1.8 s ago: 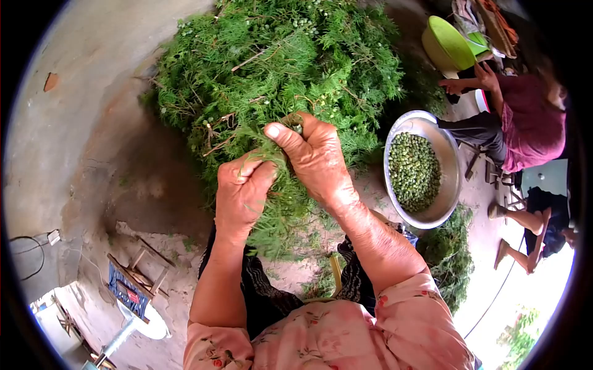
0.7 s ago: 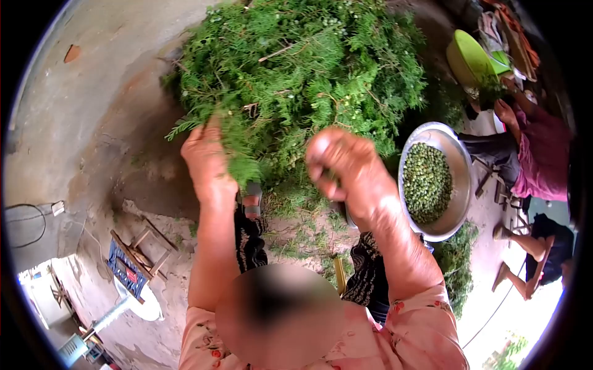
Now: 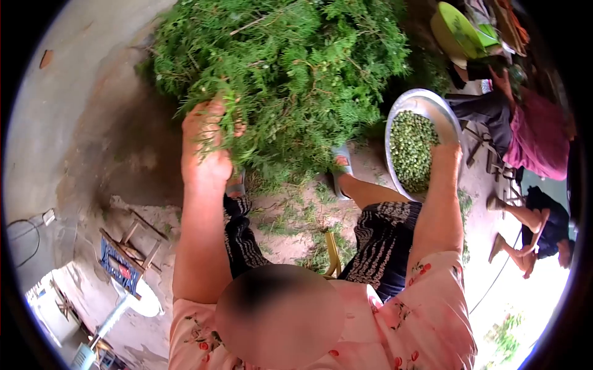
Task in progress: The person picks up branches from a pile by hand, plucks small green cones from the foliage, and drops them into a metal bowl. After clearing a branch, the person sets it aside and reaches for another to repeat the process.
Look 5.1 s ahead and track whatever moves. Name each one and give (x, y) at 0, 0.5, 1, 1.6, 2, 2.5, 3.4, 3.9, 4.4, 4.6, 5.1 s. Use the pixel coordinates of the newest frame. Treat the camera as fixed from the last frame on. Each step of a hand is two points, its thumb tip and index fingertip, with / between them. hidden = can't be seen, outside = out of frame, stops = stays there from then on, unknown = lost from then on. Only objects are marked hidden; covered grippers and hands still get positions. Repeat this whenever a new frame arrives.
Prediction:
green cypress branch: (239, 125) (216, 133) (243, 123) (274, 171) hidden hidden hidden hidden hidden hidden hidden
green cypress sprig: hidden hidden hidden hidden hidden hidden (293, 73) (305, 62) (264, 13) (228, 38) hidden
left hand: (216, 97)/(223, 91) (189, 98)/(209, 88) (217, 102)/(228, 96) (153, 104)/(158, 97) (137, 115)/(142, 109) (133, 117)/(136, 114) (138, 114)/(142, 111) (130, 118)/(133, 115) (132, 117)/(136, 114) (133, 116)/(138, 113) (130, 119)/(133, 116)
right hand: (437, 151)/(443, 147) (457, 146)/(453, 148) (278, 161)/(282, 115) (308, 188)/(307, 180) (318, 215)/(315, 209) (288, 108)/(285, 94) (297, 90)/(300, 94) (302, 91)/(302, 94) (278, 38)/(280, 42) (260, 45)/(263, 40) (275, 101)/(274, 105)

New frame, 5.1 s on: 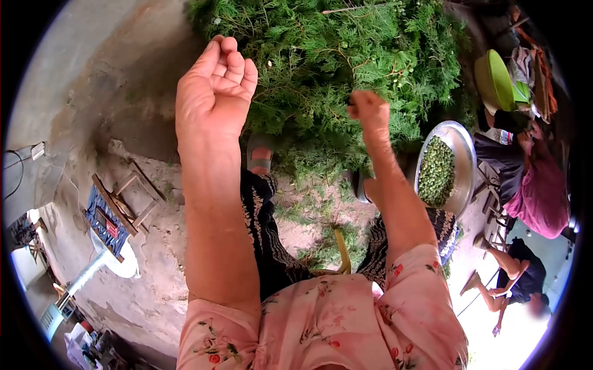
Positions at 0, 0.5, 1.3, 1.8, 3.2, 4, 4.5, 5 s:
green cypress branch: hidden (278, 118) (355, 138) (386, 99) (397, 79) (402, 90) (406, 118) (404, 121)
left hand: (212, 43)/(218, 41) (201, 45)/(206, 44) (355, 51)/(368, 75) (379, 73)/(374, 56) (402, 96)/(384, 101) (406, 103)/(404, 99) (406, 87)/(404, 86) (403, 92)/(403, 91)
right hand: (356, 91)/(351, 94) (295, 102)/(297, 97) (373, 120)/(362, 91) (391, 116)/(408, 96) (411, 90)/(416, 78) (465, 88)/(459, 86) (419, 104)/(413, 88) (416, 106)/(411, 94)

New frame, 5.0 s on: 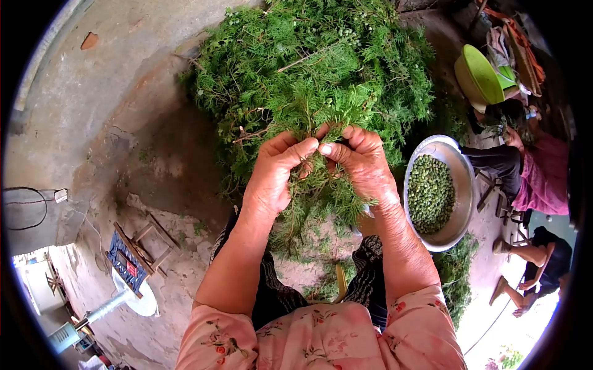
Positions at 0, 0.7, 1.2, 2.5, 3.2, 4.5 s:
green cypress branch: (317, 162) (314, 156) (318, 153) (325, 161) (292, 174) (308, 153)
left hand: (309, 138)/(315, 136) (298, 141)/(303, 138) (312, 144)/(316, 145) (319, 150)/(320, 154) (243, 122)/(250, 134) (227, 114)/(246, 105)
right hand: (322, 147)/(320, 137) (370, 118)/(365, 113) (342, 127)/(333, 119) (347, 128)/(350, 134) (448, 181)/(453, 172) (398, 128)/(390, 131)

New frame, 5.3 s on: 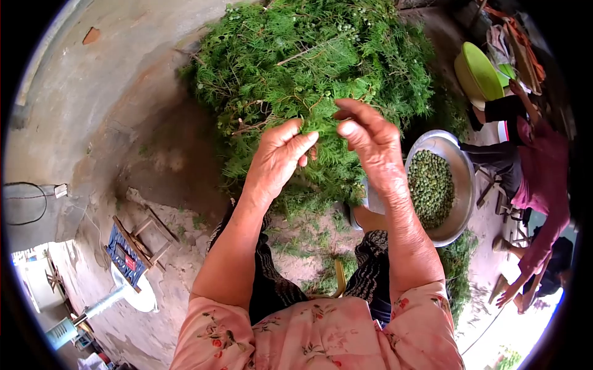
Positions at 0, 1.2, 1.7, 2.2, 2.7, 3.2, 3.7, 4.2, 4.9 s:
green cypress branch: (320, 148) (301, 162) (305, 158) (422, 262) hidden hidden hidden hidden hidden
forked green cypress branch: hidden hidden hidden hidden hidden hidden (318, 194) (324, 196) (289, 157)
left hand: (314, 130)/(319, 133) (269, 111)/(272, 118) (217, 105)/(223, 103) (219, 109)/(223, 109) (218, 112)/(223, 111) (222, 113)/(228, 111) (236, 117)/(241, 115) (251, 117)/(259, 117) (295, 132)/(292, 136)
right hand: (341, 127)/(338, 108) (346, 177)/(350, 156) (372, 169)/(373, 163) (428, 272)/(428, 271) (417, 204)/(417, 195) (332, 192)/(338, 186) (335, 188)/(348, 182) (346, 200)/(348, 194) (331, 134)/(331, 123)

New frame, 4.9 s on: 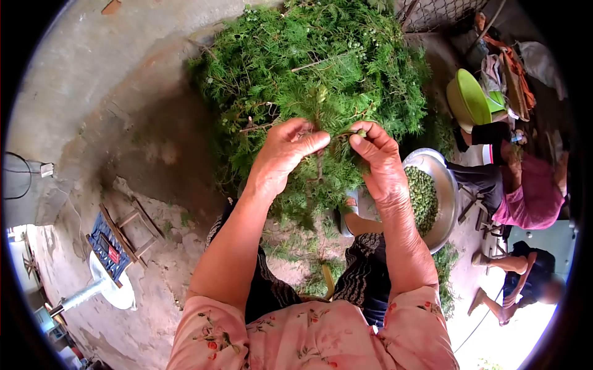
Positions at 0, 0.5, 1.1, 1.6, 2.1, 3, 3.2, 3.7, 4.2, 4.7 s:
forked green cypress branch: (320, 153) (327, 146) (334, 137) (349, 137) (337, 150) (340, 160) (343, 166) (345, 169) (290, 159) (288, 148)
handful of small green cones: (361, 134) hidden hidden hidden (363, 123) hidden hidden hidden (371, 155) (369, 156)
left hand: (327, 132)/(320, 135) (336, 150)/(332, 154) (339, 127)/(339, 142) (355, 143)/(353, 134) (342, 138)/(340, 139) (350, 147)/(347, 143) (350, 146)/(349, 140) (340, 144)/(339, 144) (245, 96)/(256, 113) (245, 103)/(254, 109)
right hand: (354, 137)/(355, 128) (369, 128)/(364, 126) (353, 146)/(347, 142) (358, 129)/(362, 119) (364, 126)/(358, 133) (358, 126)/(346, 135) (364, 128)/(349, 131) (395, 132)/(387, 136) (373, 133)/(366, 142) (303, 185)/(300, 170)

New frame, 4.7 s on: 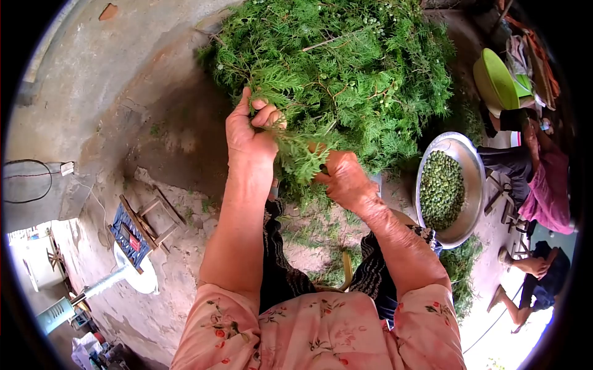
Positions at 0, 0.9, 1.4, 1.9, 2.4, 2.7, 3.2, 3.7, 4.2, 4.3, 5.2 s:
forked green cypress branch: (295, 134) (343, 145) (356, 143) (361, 184) (343, 122) (361, 146) (365, 139) (354, 131) (350, 135) (350, 132) (356, 175)
handful of small green cones: (384, 142) (380, 145) (387, 131) (372, 137) hidden hidden hidden hidden hidden hidden hidden
left hand: (244, 89)/(253, 94) (340, 116)/(331, 133) (342, 139)/(354, 106) (368, 165)/(377, 156) (325, 117)/(331, 134) (351, 131)/(346, 149) (350, 121)/(354, 133) (344, 119)/(343, 133) (345, 118)/(345, 131) (344, 118)/(348, 129) (342, 120)/(340, 135)
right hand: (312, 174)/(308, 158) (374, 110)/(357, 121) (382, 99)/(369, 111) (371, 107)/(360, 116) (360, 123)/(355, 124) (378, 115)/(359, 107) (386, 112)/(373, 111) (399, 98)/(374, 106) (363, 109)/(355, 122) (369, 108)/(359, 124) (485, 179)/(476, 179)

